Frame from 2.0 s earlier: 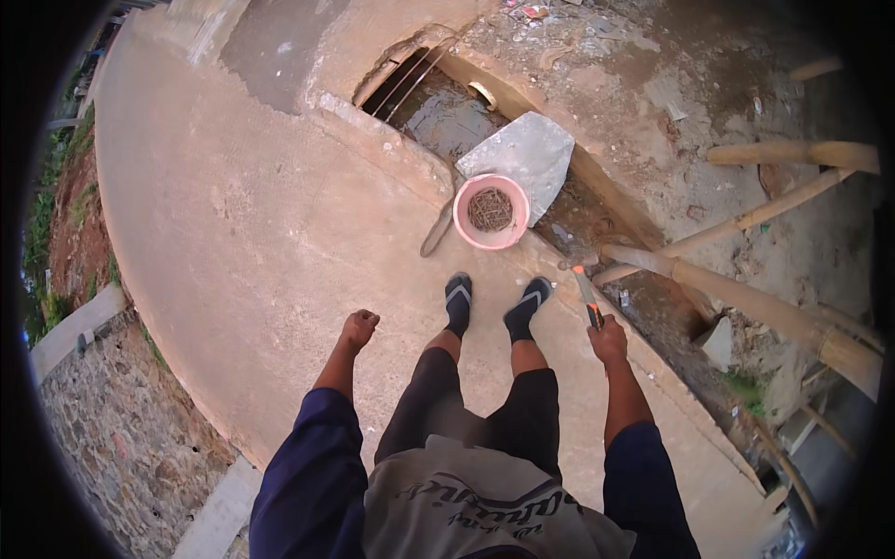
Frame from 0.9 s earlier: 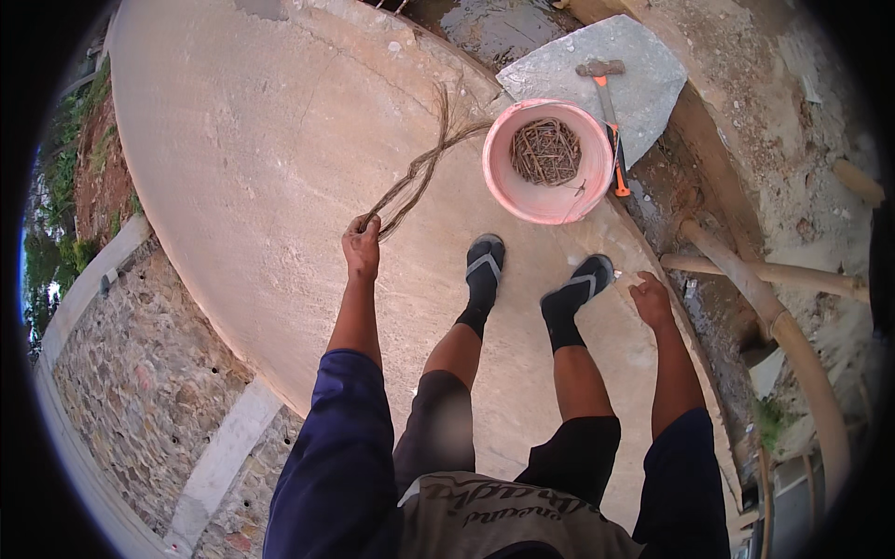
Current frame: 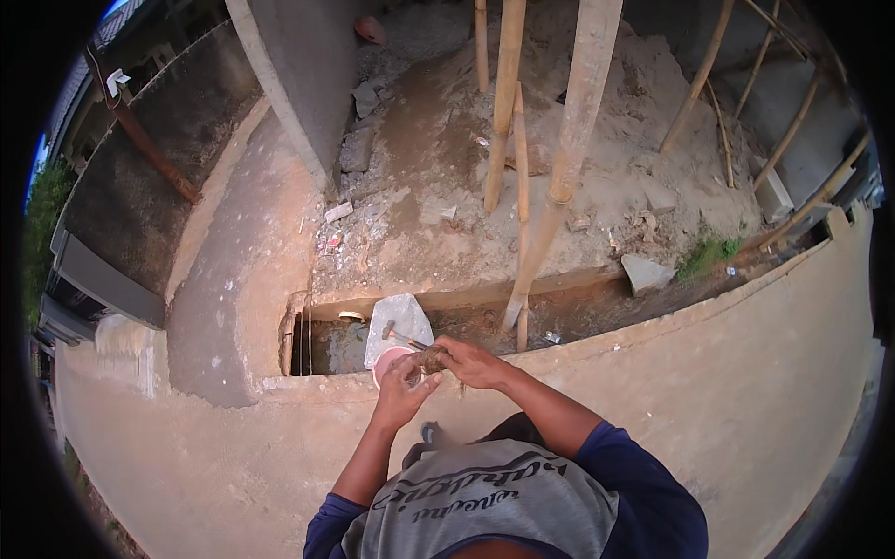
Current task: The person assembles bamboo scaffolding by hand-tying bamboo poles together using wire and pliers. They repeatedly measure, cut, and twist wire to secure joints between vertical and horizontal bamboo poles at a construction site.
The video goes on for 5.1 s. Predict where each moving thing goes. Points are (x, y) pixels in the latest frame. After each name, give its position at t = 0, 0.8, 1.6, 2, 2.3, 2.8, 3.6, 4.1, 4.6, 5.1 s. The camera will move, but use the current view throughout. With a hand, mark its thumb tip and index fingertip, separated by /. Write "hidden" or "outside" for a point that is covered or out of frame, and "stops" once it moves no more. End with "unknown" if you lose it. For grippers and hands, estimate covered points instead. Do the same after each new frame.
looped bundle of tie wire: (424, 362) (609, 354) (618, 365) (623, 369) (624, 375) (628, 374) (691, 298) (698, 290) (684, 297) (642, 305)
left hand: (437, 379)/(429, 364) (603, 354)/(604, 350) (603, 364)/(600, 361) (612, 371)/(605, 364) (615, 377)/(607, 368) (620, 371)/(608, 365) (626, 348)/(618, 330) (675, 329)/(655, 307) (646, 355)/(625, 332) (609, 359)/(589, 340)
right hand: (438, 358)/(435, 353) (615, 356)/(611, 351) (622, 359)/(614, 359) (626, 366)/(615, 363) (626, 371)/(615, 368) (632, 361)/(625, 365) (759, 254)/(749, 265) (736, 241)/(734, 248) (753, 260)/(749, 269) (770, 272)/(752, 261)

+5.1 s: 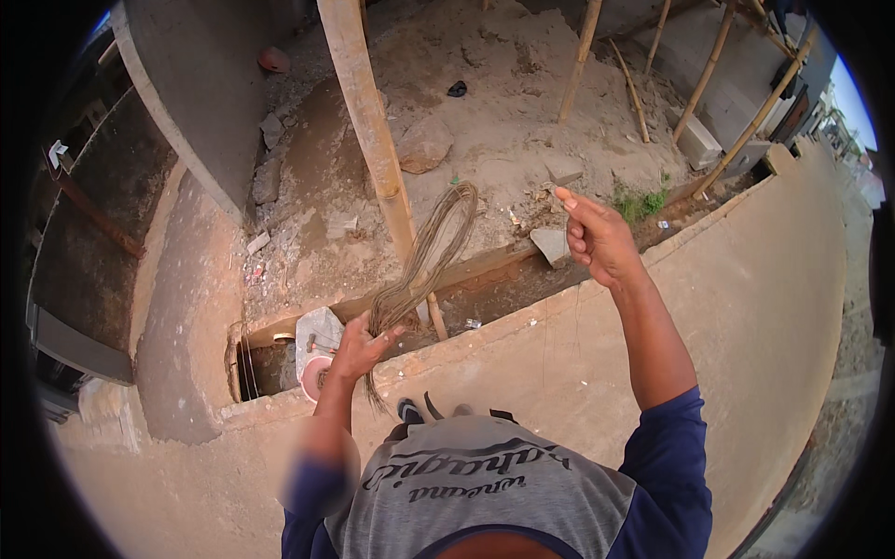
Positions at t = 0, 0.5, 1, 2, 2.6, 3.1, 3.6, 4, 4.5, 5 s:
looped bundle of tie wire: (417, 273) (434, 286) (433, 290) (388, 325) (433, 353) (393, 415) (375, 385) stops
single length of tie wire: (548, 231) (487, 262) (467, 267) (431, 276) (479, 282) (463, 317) (448, 349) (437, 373) (527, 343) (550, 335)
left hand: (400, 330)/(391, 315) (405, 346)/(394, 328) (403, 347)/(394, 329) (370, 376)/(365, 367) (382, 399)/(378, 393) (371, 421)/(361, 421) (426, 369)/(437, 374) (427, 370)/(424, 376) (462, 359)/(449, 364) (465, 371)/(454, 371)
right hand: (573, 199)/(558, 194) (497, 237)/(491, 251) (501, 232)/(491, 239) (449, 268)/(437, 274) (502, 216)/(500, 226) (502, 311)/(512, 320) (425, 405)/(430, 406) (445, 371)/(455, 368) (569, 339)/(575, 337) (608, 307)/(607, 307)

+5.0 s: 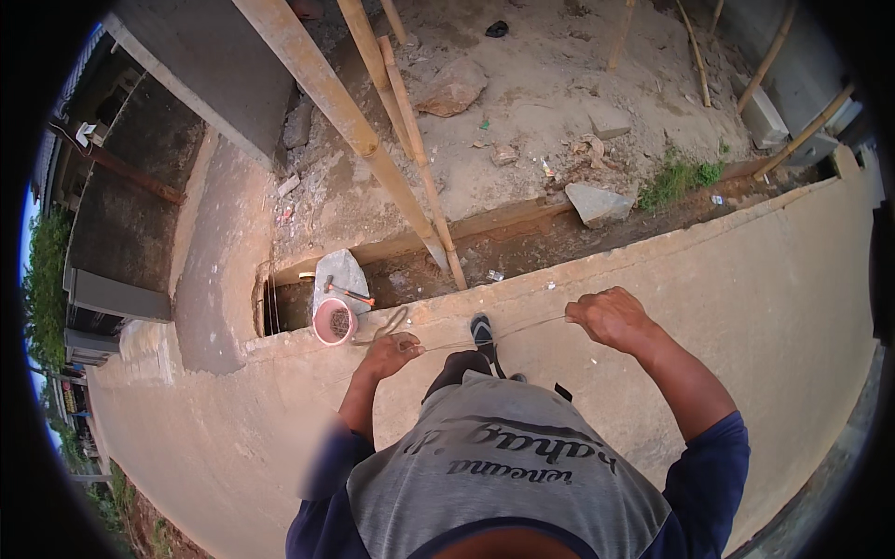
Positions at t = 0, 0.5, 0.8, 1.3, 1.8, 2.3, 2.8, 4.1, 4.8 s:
single length of tie wire: (510, 333) (551, 154) (586, 139) hidden hidden hidden (628, 147) (648, 136) (661, 119)
left hand: (420, 350)/(414, 346) (538, 173)/(543, 188) (580, 148)/(581, 163) (613, 145)/(618, 159) (606, 145)/(611, 154) (612, 162)/(613, 177) (629, 165)/(630, 178) (629, 164)/(627, 171) (623, 101)/(619, 102)
right hand: (578, 320)/(579, 318) (594, 145)/(607, 108) (607, 110)/(605, 94) (612, 112)/(596, 100) (604, 125)/(586, 128) (619, 157)/(602, 156) (641, 132)/(637, 136) (680, 116)/(680, 115) (697, 112)/(693, 119)

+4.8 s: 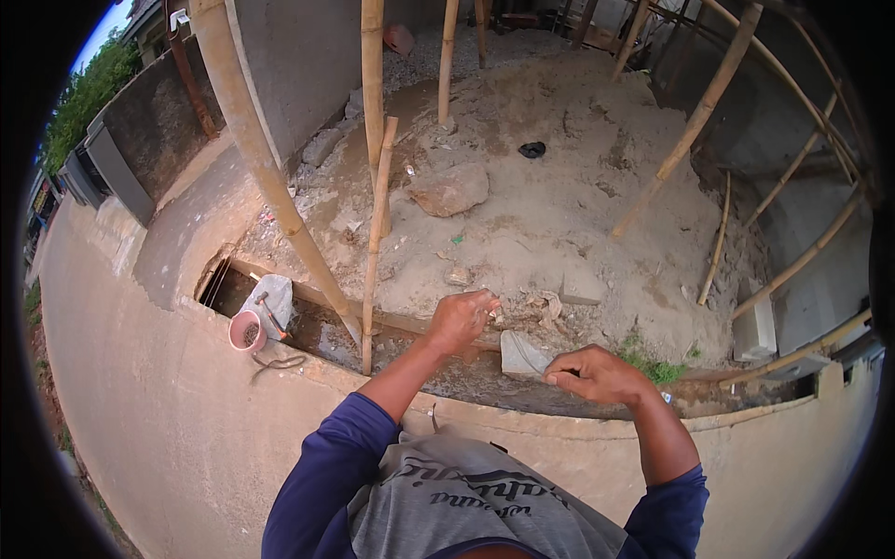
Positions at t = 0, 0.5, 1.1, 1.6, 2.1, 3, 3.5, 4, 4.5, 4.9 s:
single length of tie wire: (519, 349) (543, 343) (588, 368) (604, 381) (682, 439) (782, 449) (808, 428) (779, 402) (761, 418) (784, 425)
left hand: (492, 309)/(490, 308) (499, 336)/(502, 324) (558, 369)/(550, 370) (510, 374)/(500, 380) (609, 406)/(604, 403) (746, 413)/(737, 409) (785, 393)/(778, 390) (775, 397)/(768, 403) (762, 432)/(757, 439) (785, 456)/(780, 461)
right hand: (564, 363)/(562, 365) (584, 388)/(584, 383) (606, 384)/(604, 382) (674, 393)/(676, 394) (717, 472)/(712, 478) (808, 470)/(803, 475) (822, 455)/(820, 457) (859, 349)/(863, 343) unknown

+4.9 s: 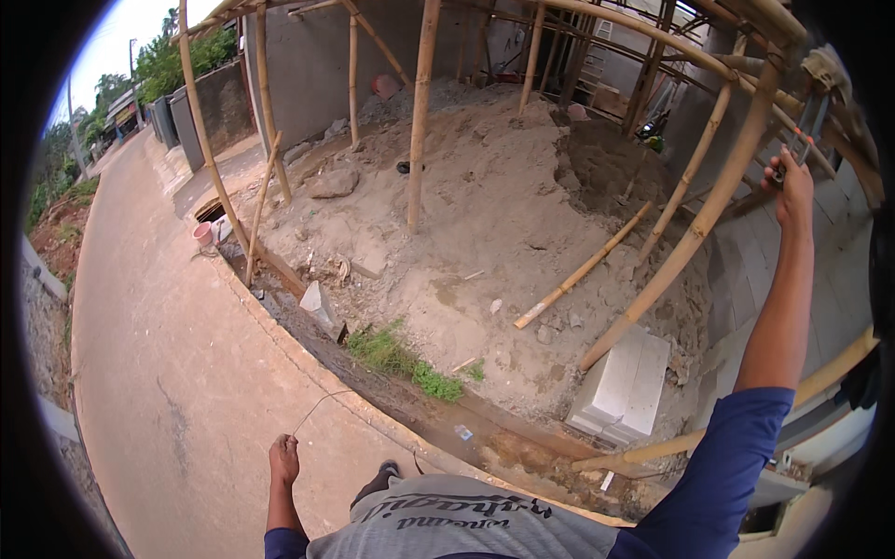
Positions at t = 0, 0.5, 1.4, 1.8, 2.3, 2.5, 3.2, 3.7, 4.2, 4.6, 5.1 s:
single length of tie wire: (330, 395) (215, 322) (202, 294) (191, 270) (190, 240) (219, 211) (223, 165) (230, 137) (246, 143) (247, 152) (229, 165)
metal pliers: (805, 129) (301, 488) (206, 205) stops
left hand: (291, 436)/(293, 443) (204, 336)/(203, 338) (183, 307)/(185, 315) (179, 279)/(179, 286) (181, 248)/(180, 255) (195, 228)/(195, 234) (205, 185)/(206, 191) (225, 163)/(230, 164) (242, 158)/(243, 161) (241, 169)/(242, 170) (220, 153)/(225, 156)
right hand: (784, 153)/(781, 155) (329, 468)/(332, 470) (220, 268)/(226, 269) (202, 251)/(208, 251) (203, 226)/(207, 230) (244, 200)/(249, 201) (233, 168)/(235, 171) (233, 123)/(234, 125) (261, 125)/(260, 126) (240, 164)/(241, 168) (234, 167)/(236, 170)

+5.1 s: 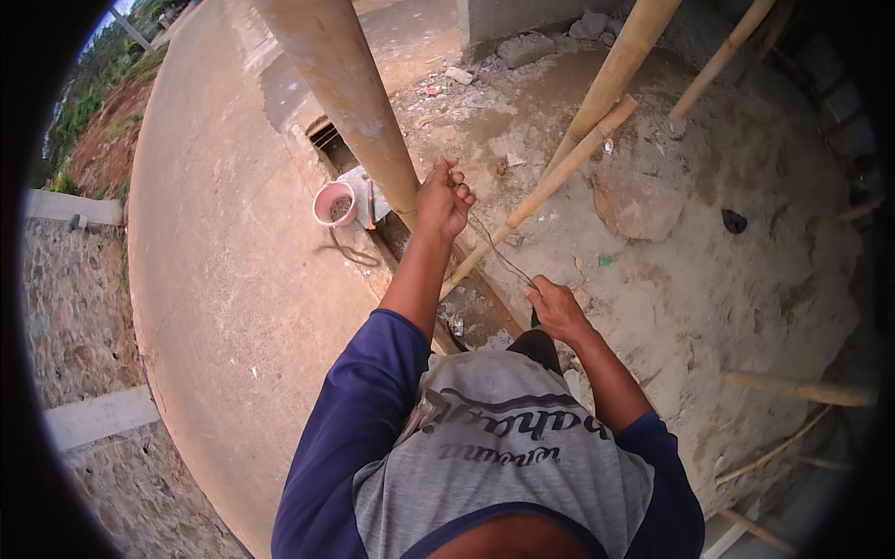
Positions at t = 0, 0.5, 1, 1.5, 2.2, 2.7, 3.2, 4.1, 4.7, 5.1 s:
single length of tie wire: (496, 252) (514, 242) (530, 244) (600, 259) (648, 143) (620, 139) (590, 136) (592, 145) (596, 145) (600, 141)
left hand: (431, 158)/(446, 163) (462, 139)/(479, 163) (454, 143)/(473, 157) (589, 257)/(577, 257) (577, 149)/(565, 144) (543, 120)/(539, 114) (569, 135)/(573, 143) (595, 142)/(594, 154) (602, 153)/(599, 160) (597, 143)/(597, 148)
right hand: (530, 289)/(535, 292) (563, 297)/(558, 295) (579, 296)/(576, 299) (619, 280)/(619, 284) (675, 177)/(673, 176) (615, 132)/(610, 132) (607, 153)/(600, 156) (601, 150)/(598, 155) (599, 155)/(601, 157) (611, 155)/(610, 152)

